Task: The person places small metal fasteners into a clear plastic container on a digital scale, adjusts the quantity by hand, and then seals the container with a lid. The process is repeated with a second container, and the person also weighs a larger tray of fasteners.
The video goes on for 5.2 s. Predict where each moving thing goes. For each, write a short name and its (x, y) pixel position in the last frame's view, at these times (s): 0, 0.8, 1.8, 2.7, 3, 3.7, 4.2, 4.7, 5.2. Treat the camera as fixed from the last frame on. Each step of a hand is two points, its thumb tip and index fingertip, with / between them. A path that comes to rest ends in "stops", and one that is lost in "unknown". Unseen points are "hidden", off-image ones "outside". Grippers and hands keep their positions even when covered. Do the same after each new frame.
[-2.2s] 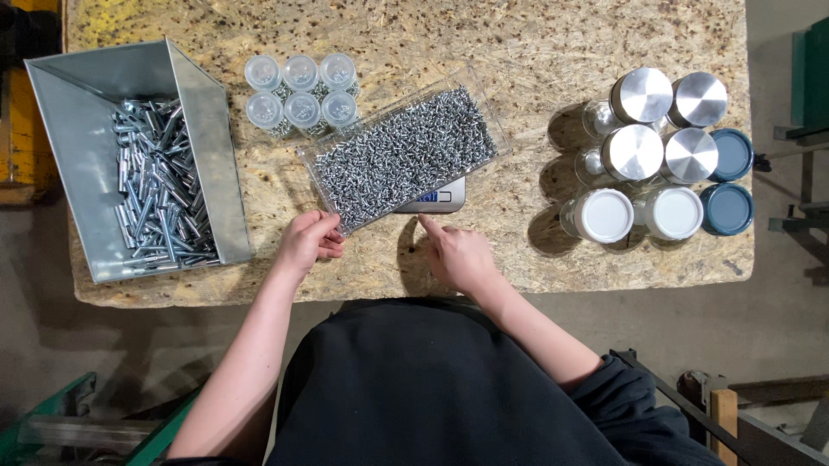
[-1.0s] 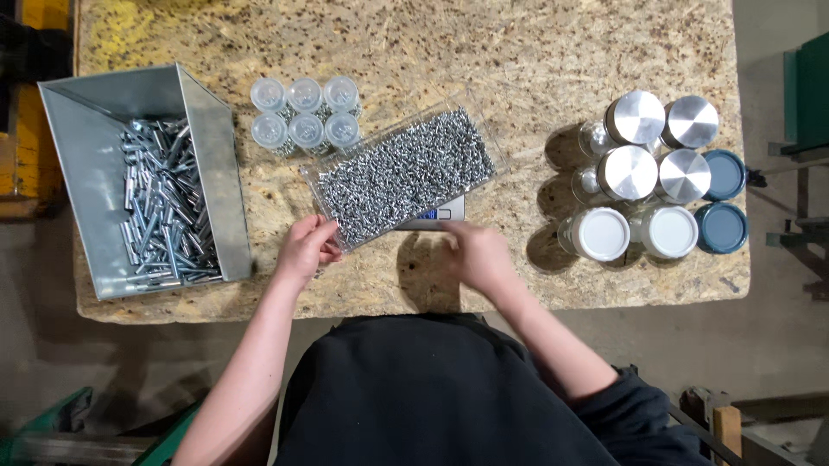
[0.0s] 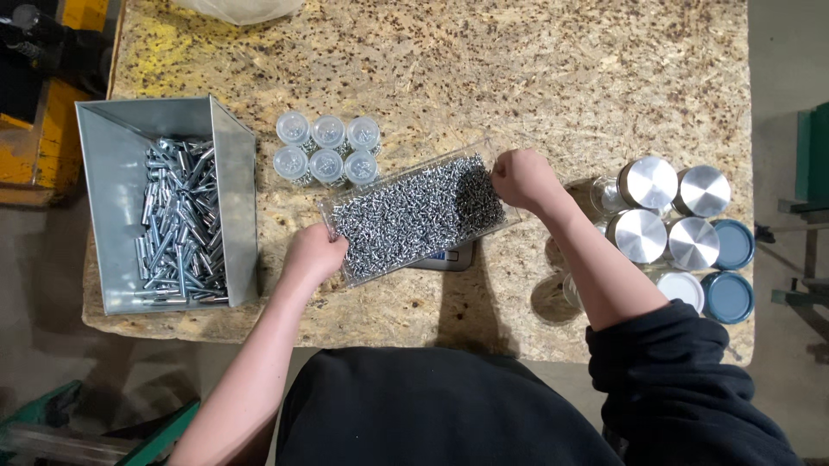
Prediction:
clear plastic tray of small fasteners: (416, 215) (417, 216) (476, 153) (486, 127) stops
small clear glass jar: (579, 290) (579, 290) (579, 290) (579, 290) (579, 290) (579, 290) (592, 291) (561, 283) (570, 289)
white jar lid: (610, 293) (610, 293) (610, 293) (610, 293) (610, 293) (610, 293) (609, 294) (572, 288) (591, 298)
left hand: (349, 251)/(342, 253) (344, 245)/(337, 264) (392, 161)/(374, 171) (410, 125)/(391, 120) (409, 122)/(391, 119) (422, 193)/(403, 201) (415, 261)/(410, 263) (414, 279)/(414, 280) (431, 289)/(427, 291)
right hand: (498, 181)/(499, 185) (501, 181)/(505, 183) (583, 146)/(587, 154) (573, 135)/(584, 136) (577, 134)/(581, 137) (636, 199)/(652, 192) (582, 308)/(640, 277) (551, 310)/(597, 271) (567, 318)/(614, 279)

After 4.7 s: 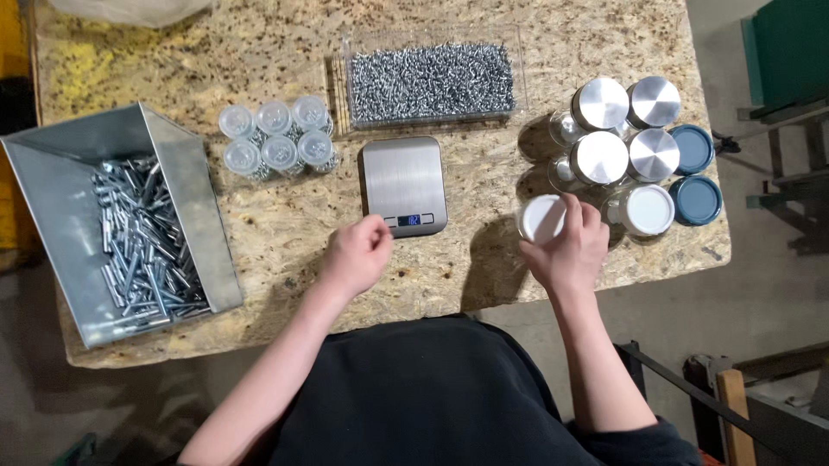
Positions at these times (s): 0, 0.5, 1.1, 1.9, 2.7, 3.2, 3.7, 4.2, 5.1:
small clear glass jar: (536, 220) (546, 224) (552, 224) (522, 215) (405, 173) stops
white jar lid: (547, 220) (566, 226) (485, 184) stops
left hand: (390, 243)/(390, 244) (409, 249)/(406, 253) (388, 254)/(389, 255) (317, 238)/(317, 230) (325, 241)/(319, 231) stops
right hand: (531, 247)/(566, 197) (547, 251)/(583, 201) (489, 214)/(492, 165) (504, 241)/(534, 183) (404, 206)/(402, 142) (408, 273)/(402, 232) (398, 272)/(391, 229) (472, 104)/(466, 77) (475, 94)/(467, 93)

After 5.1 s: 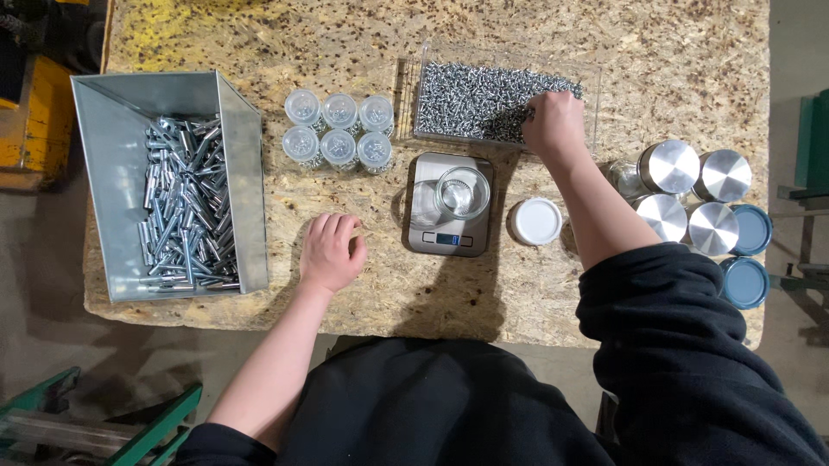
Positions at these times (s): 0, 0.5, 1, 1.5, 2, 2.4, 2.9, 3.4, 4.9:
clear plastic tray of small fasteners: (501, 102) (501, 102) (501, 102) (501, 102) (501, 102) (501, 102) (501, 102) (501, 102) (477, 191)
small clear glass jar: (461, 193) (461, 193) (461, 193) (520, 222) (574, 281) (584, 284) (579, 285) stops
left hand: (360, 239)/(358, 227) (360, 239)/(358, 228) (359, 239)/(357, 227) (360, 241)/(357, 229) (361, 241)/(358, 228) (420, 267)/(433, 252) (417, 266)/(434, 241) (422, 122)/(415, 97) (404, 238)/(398, 238)
right hand: (537, 124)/(530, 121) (537, 124)/(531, 115) (466, 235)/(484, 150) (490, 236)/(548, 182) (547, 291)/(615, 254) (558, 294)/(625, 259) (554, 304)/(618, 257) (607, 144)/(594, 140) (576, 129)/(570, 143)

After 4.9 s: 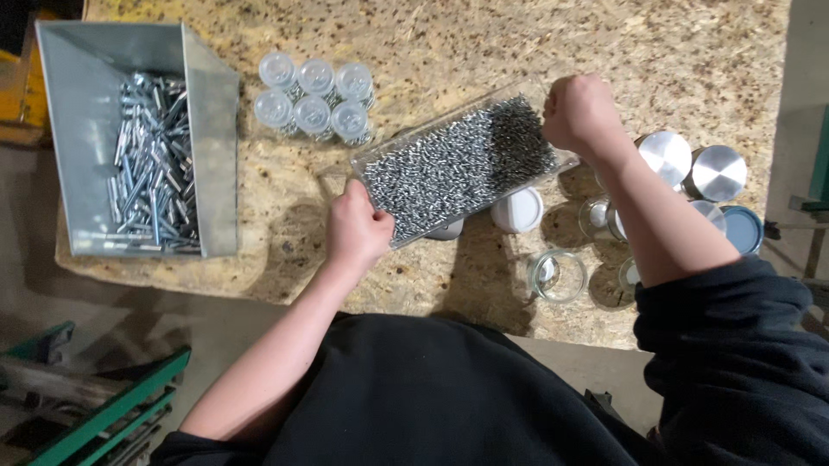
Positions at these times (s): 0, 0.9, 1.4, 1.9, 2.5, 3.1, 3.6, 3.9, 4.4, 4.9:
clear plastic tray of small fasteners: (456, 168) (411, 175) (409, 176) (409, 176) (409, 176) (407, 178) (409, 173) (409, 173) (443, 167) (496, 85)
left hand: (377, 212)/(369, 211) (338, 224)/(330, 223) (326, 223)/(318, 221) (334, 224)/(327, 234) (340, 222)/(334, 243) (341, 225)/(338, 250) (344, 232)/(341, 247) (343, 228)/(336, 242) (363, 212)/(355, 227) (400, 79)/(384, 76)
right hand: (567, 110)/(559, 125) (508, 106)/(501, 115) (556, 133)/(540, 136) (536, 124)/(519, 126) (515, 122)/(504, 123) (505, 117)/(495, 134) (494, 123)/(493, 129) (496, 125)/(493, 131) (542, 129)/(536, 129) (605, 98)/(613, 99)

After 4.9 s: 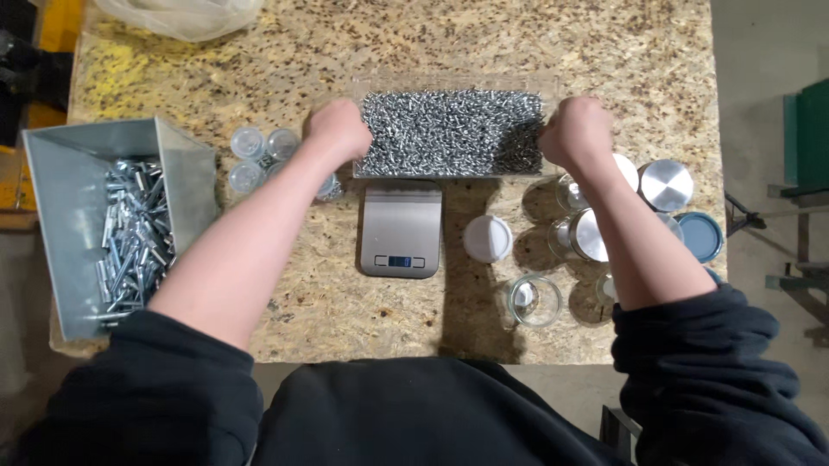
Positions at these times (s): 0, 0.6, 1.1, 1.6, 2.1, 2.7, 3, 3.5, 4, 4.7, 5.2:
small clear glass jar: (532, 300) (532, 300) (532, 300) (532, 300) (530, 297) (406, 223) stops
left hand: (359, 139)/(345, 137) (365, 139)/(357, 133) (374, 127)/(359, 113) (357, 297)/(371, 278) (364, 296)/(377, 264) (348, 311)/(365, 278) (356, 309)/(372, 278) (360, 306)/(381, 269) (352, 300)/(368, 266) (323, 258)/(318, 233) (322, 262)/(320, 239)
right hand: (552, 130)/(560, 130) (545, 148)/(549, 148) (556, 150)/(549, 152) (479, 262)/(484, 243) (503, 318)/(534, 275) (392, 252)/(402, 196) (389, 259)/(403, 180) (475, 312)/(492, 267) (466, 307)/(482, 271) (482, 170)/(486, 147) (499, 155)/(486, 135)

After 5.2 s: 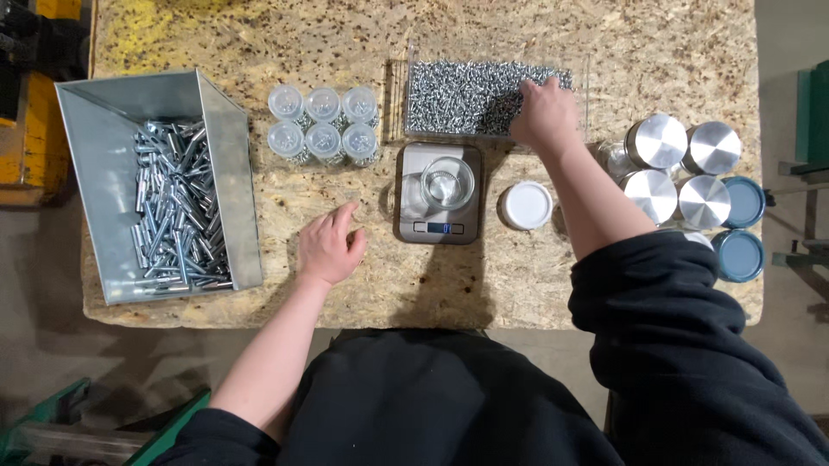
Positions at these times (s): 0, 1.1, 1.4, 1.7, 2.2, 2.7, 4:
pinch of small metal fasteners: hidden (527, 101) (527, 86) (481, 107) (440, 183) stops
right hand: (543, 116)/(527, 96) (540, 116)/(534, 112) (545, 90)/(525, 88) (490, 103)/(471, 102) (445, 194)/(439, 189) (442, 195)/(436, 190) (523, 115)/(510, 115)

